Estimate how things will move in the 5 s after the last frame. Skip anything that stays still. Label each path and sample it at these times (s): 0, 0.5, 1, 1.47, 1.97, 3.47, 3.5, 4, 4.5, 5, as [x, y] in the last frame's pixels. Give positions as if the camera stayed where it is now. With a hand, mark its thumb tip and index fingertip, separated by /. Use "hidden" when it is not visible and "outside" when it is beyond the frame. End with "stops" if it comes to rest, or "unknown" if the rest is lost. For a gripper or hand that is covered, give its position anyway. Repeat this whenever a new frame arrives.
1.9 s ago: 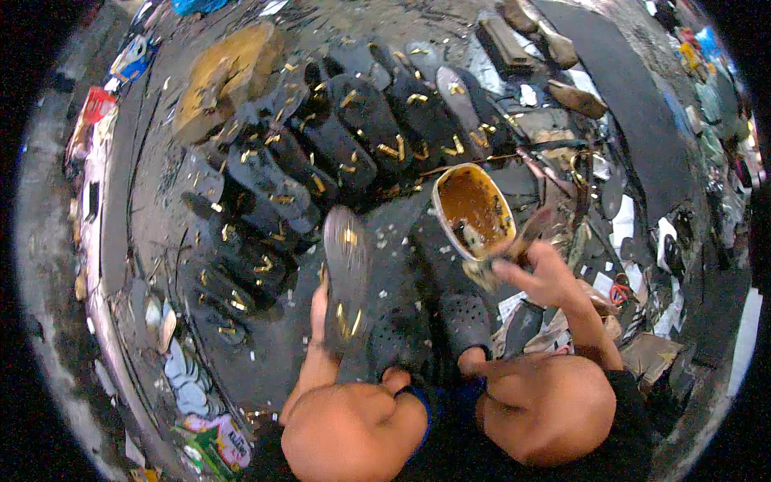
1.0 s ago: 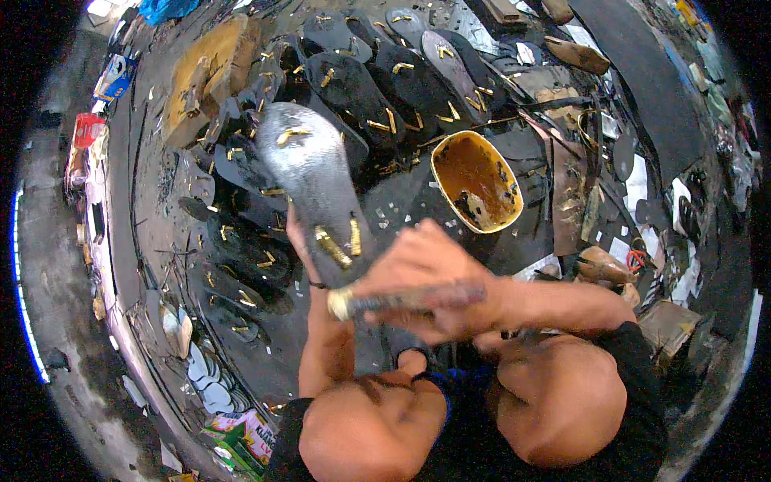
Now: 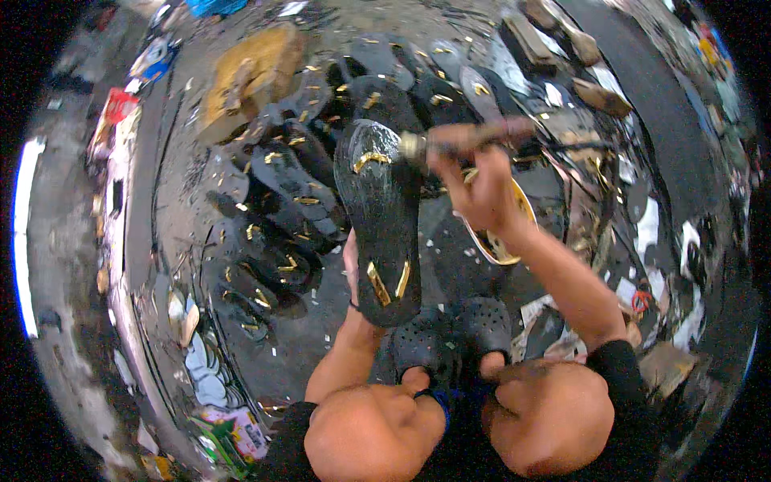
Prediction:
wooden-handled glue brush: [464, 139] [493, 248] [488, 246] [500, 245] [521, 193] [439, 170] [456, 159] [465, 165] [451, 261] [541, 279]
dark flip-flop with gold straps: [379, 219] [353, 180] [297, 105] [297, 105] [297, 105] hidden hidden hidden hidden hidden
dark flip-flop with gold straps: hidden hidden hidden [294, 408] [296, 402] [406, 279] [405, 279] [398, 280] [341, 283] [368, 304]
left hand: [359, 223]/[387, 210] [329, 185]/[343, 170] [297, 137]/[313, 124] [293, 402]/[278, 410] [331, 404]/[319, 387] [366, 249]/[391, 235] [364, 252]/[392, 237] [366, 250]/[399, 238] [323, 259]/[349, 243] [343, 304]/[370, 304]
right hand: [424, 192]/[421, 181] [469, 261]/[471, 250] [467, 261]/[470, 252] [486, 249]/[480, 240] [512, 202]/[527, 192] [421, 233]/[411, 216] [430, 208]/[424, 190] [437, 192]/[437, 179] [450, 263]/[449, 254] [535, 288]/[543, 277]

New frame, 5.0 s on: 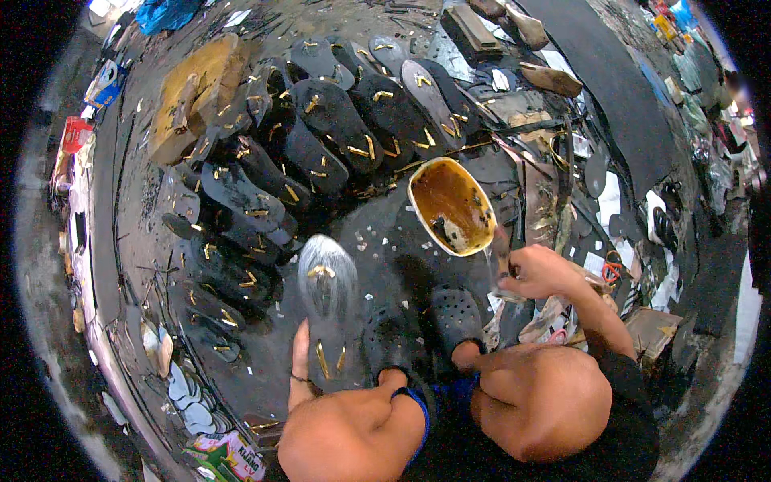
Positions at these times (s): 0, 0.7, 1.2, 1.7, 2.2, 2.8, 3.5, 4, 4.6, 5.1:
wooden-handled glue brush: [501, 263] [377, 267] [352, 332] [394, 350] [386, 330] [439, 248] [492, 208] [484, 204] [521, 226] [404, 215]
dark flip-flop with gold straps: [329, 311] [309, 225] [324, 212] [299, 218] [298, 218] [336, 145] hidden hidden [391, 56] [391, 56]
dark flip-flop with gold straps: hidden hidden hidden hidden hidden hidden hidden [345, 437] [356, 266] [358, 265]
left hand: [305, 314]/[331, 311] [292, 237]/[320, 220] [306, 224]/[333, 212] [289, 230]/[315, 217] [265, 229]/[290, 210] [310, 152]/[334, 142] [337, 362]/[311, 346] [336, 427]/[332, 421] [344, 290]/[338, 281] [327, 231]/[353, 217]
right hand: [496, 273]/[503, 261] [373, 276]/[352, 257] [362, 314]/[337, 305] [378, 315]/[353, 308] [367, 321]/[356, 301] [421, 275]/[415, 257] [476, 215]/[477, 208] [471, 209]/[475, 196] [502, 240]/[516, 233] [385, 237]/[381, 216]

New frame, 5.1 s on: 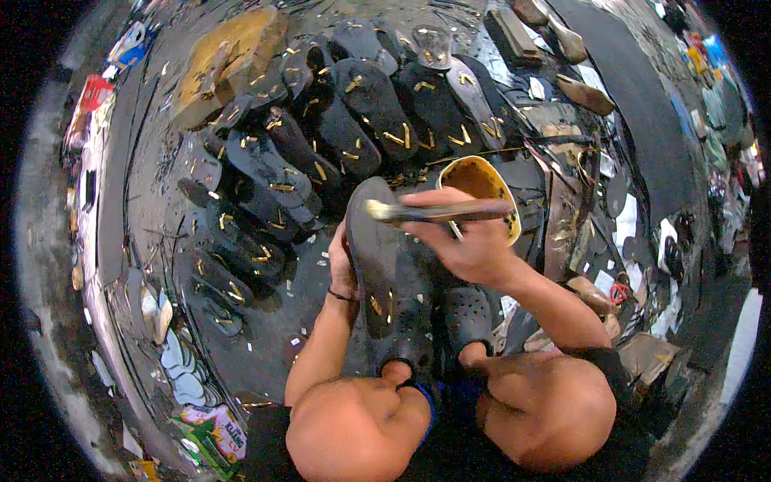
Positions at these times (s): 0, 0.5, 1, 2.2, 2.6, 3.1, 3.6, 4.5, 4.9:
wooden-handled glue brush: [436, 211] [427, 215] [401, 302] [522, 197] [404, 165] [406, 316] [402, 279] [535, 252] [502, 243]
dark flip-flop with gold straps: [375, 255] [369, 257] [342, 258] [346, 228] [375, 206] [318, 190] [367, 182] [414, 104] [414, 104]
left hand: [348, 217]/[375, 206] [320, 228]/[360, 207] [301, 236]/[336, 209] [317, 228]/[344, 221] [334, 205]/[368, 190] [291, 198]/[319, 183] [340, 203]/[372, 191] [355, 196]/[354, 181] [357, 309]/[343, 296]
right hand: [414, 231]/[412, 209] [402, 248]/[397, 228] [396, 299]/[389, 287] [517, 197]/[501, 191] [382, 223]/[372, 200] [394, 323]/[372, 301] [398, 272]/[373, 252] [527, 246]/[514, 250] [501, 244]/[489, 253]

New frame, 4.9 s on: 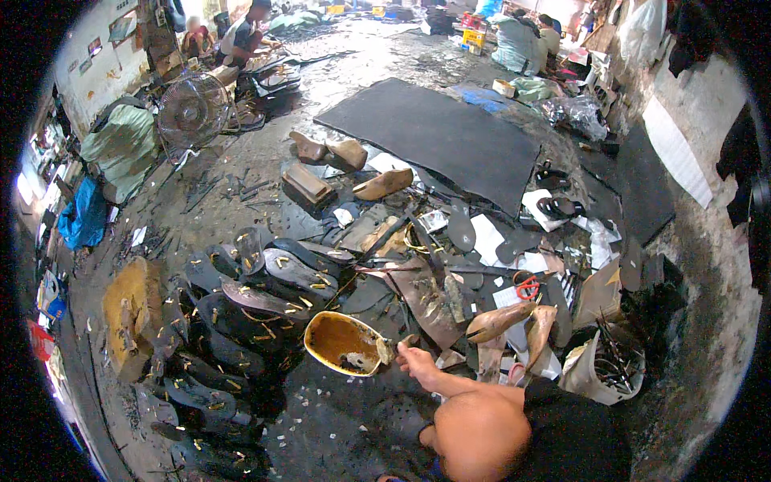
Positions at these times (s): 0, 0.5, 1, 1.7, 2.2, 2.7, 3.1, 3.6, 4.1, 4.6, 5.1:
wooden-handled glue brush: [395, 347] [378, 353] stops
dark flip-flop with gold straps: hidden [324, 465] [312, 429] [298, 416] [306, 421] [301, 416] [297, 410] [312, 416] [304, 403] [320, 433] [302, 404]
left hand: [339, 457]/[324, 454] [340, 477]/[332, 473] [301, 431]/[323, 422] [243, 396]/[241, 391] [252, 405]/[251, 405] [248, 397]/[244, 392] [261, 395]/[250, 390] [271, 386]/[261, 386] [263, 396]/[256, 393] [235, 409]/[239, 405] [311, 414]/[299, 405]
right hand: [397, 347]/[398, 358] [368, 392]/[367, 385] [290, 401]/[288, 390] [318, 429]/[281, 419] [315, 437]/[278, 433] [308, 430]/[267, 420] [304, 428]/[262, 418] [320, 434]/[284, 434] [310, 428]/[269, 418] [331, 455]/[287, 455] [306, 369]/[301, 350]

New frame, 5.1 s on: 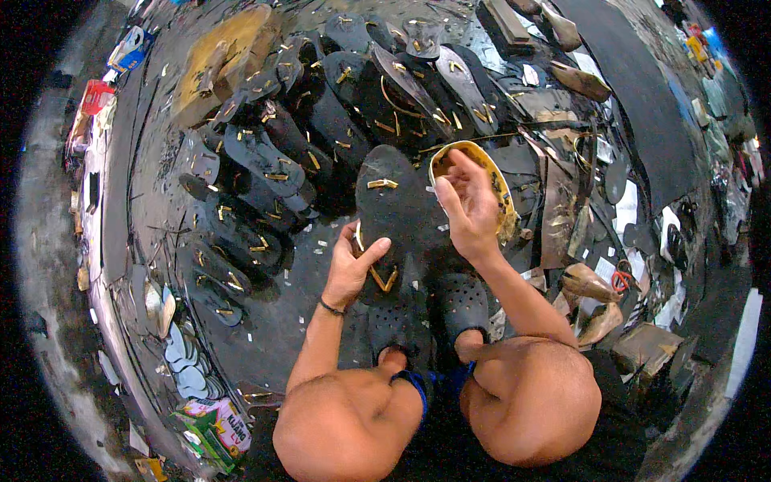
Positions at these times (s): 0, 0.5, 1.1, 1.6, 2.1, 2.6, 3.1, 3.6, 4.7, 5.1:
wooden-handled glue brush: [511, 224] [511, 224] [497, 175] [501, 194] [436, 117] [426, 122] [428, 230] [531, 236] [375, 205] [383, 292]
dark flip-flop with gold straps: [387, 223] [347, 242] [373, 253] [365, 231] [357, 248] [359, 252] [322, 257] [348, 285] [364, 205] [350, 193]
left hand: [391, 240]/[380, 221] [368, 275]/[352, 250] [394, 260]/[380, 226] [332, 195]/[352, 183] [326, 214]/[360, 200] [324, 217]/[360, 195] [282, 243]/[314, 217] [322, 288]/[348, 282] [326, 199]/[351, 184] [330, 189]/[360, 182]
right hand: [434, 188]/[441, 163] [482, 254]/[474, 242] [500, 184]/[508, 176] [500, 216]/[500, 195] [406, 155]/[406, 131] [401, 146]/[405, 124] [416, 243]/[416, 228] [523, 247]/[528, 234] [375, 254]/[351, 230] [384, 276]/[360, 263]

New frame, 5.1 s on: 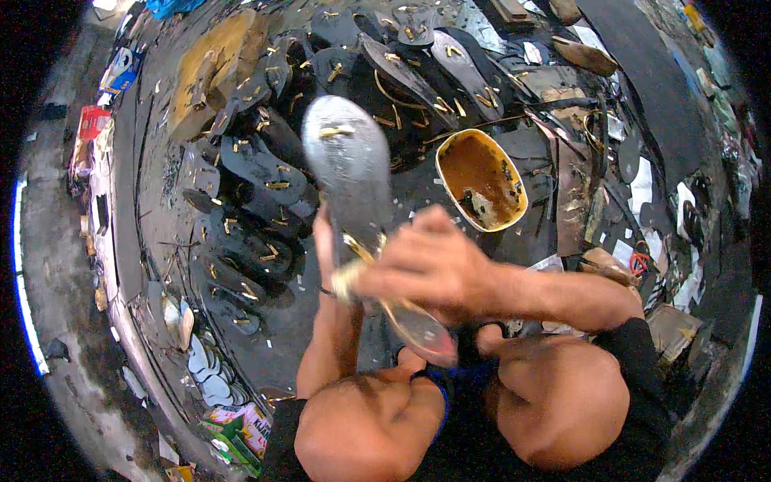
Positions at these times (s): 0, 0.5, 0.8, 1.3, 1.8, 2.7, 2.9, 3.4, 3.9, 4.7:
wooden-handled glue brush: [392, 311] [378, 227] [482, 225] [499, 207] [542, 184] [517, 243] [424, 198] [399, 172] [384, 239] [495, 201]
dark flip-flop with gold straps: [353, 193] [330, 193] [269, 210] [255, 208] stops
dark flip-flop with gold straps: hidden hidden [282, 405] [282, 405] [296, 391] [362, 288] [361, 258] [357, 247] [331, 244] [325, 240]
left hand: [331, 192]/[362, 182] [309, 202]/[327, 182] [254, 232]/[259, 214] [282, 284]/[283, 275] [295, 380]/[290, 382] [387, 272]/[361, 250] [338, 221]/[364, 207] [320, 222]/[350, 199] [301, 230]/[321, 208] [317, 240]/[338, 226]
right hand: [393, 287]/[365, 278] [392, 230]/[380, 216] [454, 246]/[456, 234] [485, 218]/[485, 207] [532, 191]/[536, 182] [510, 251]/[513, 241] [405, 229]/[404, 201] [398, 200]/[396, 182] [387, 259]/[382, 243] [478, 230]/[476, 213]

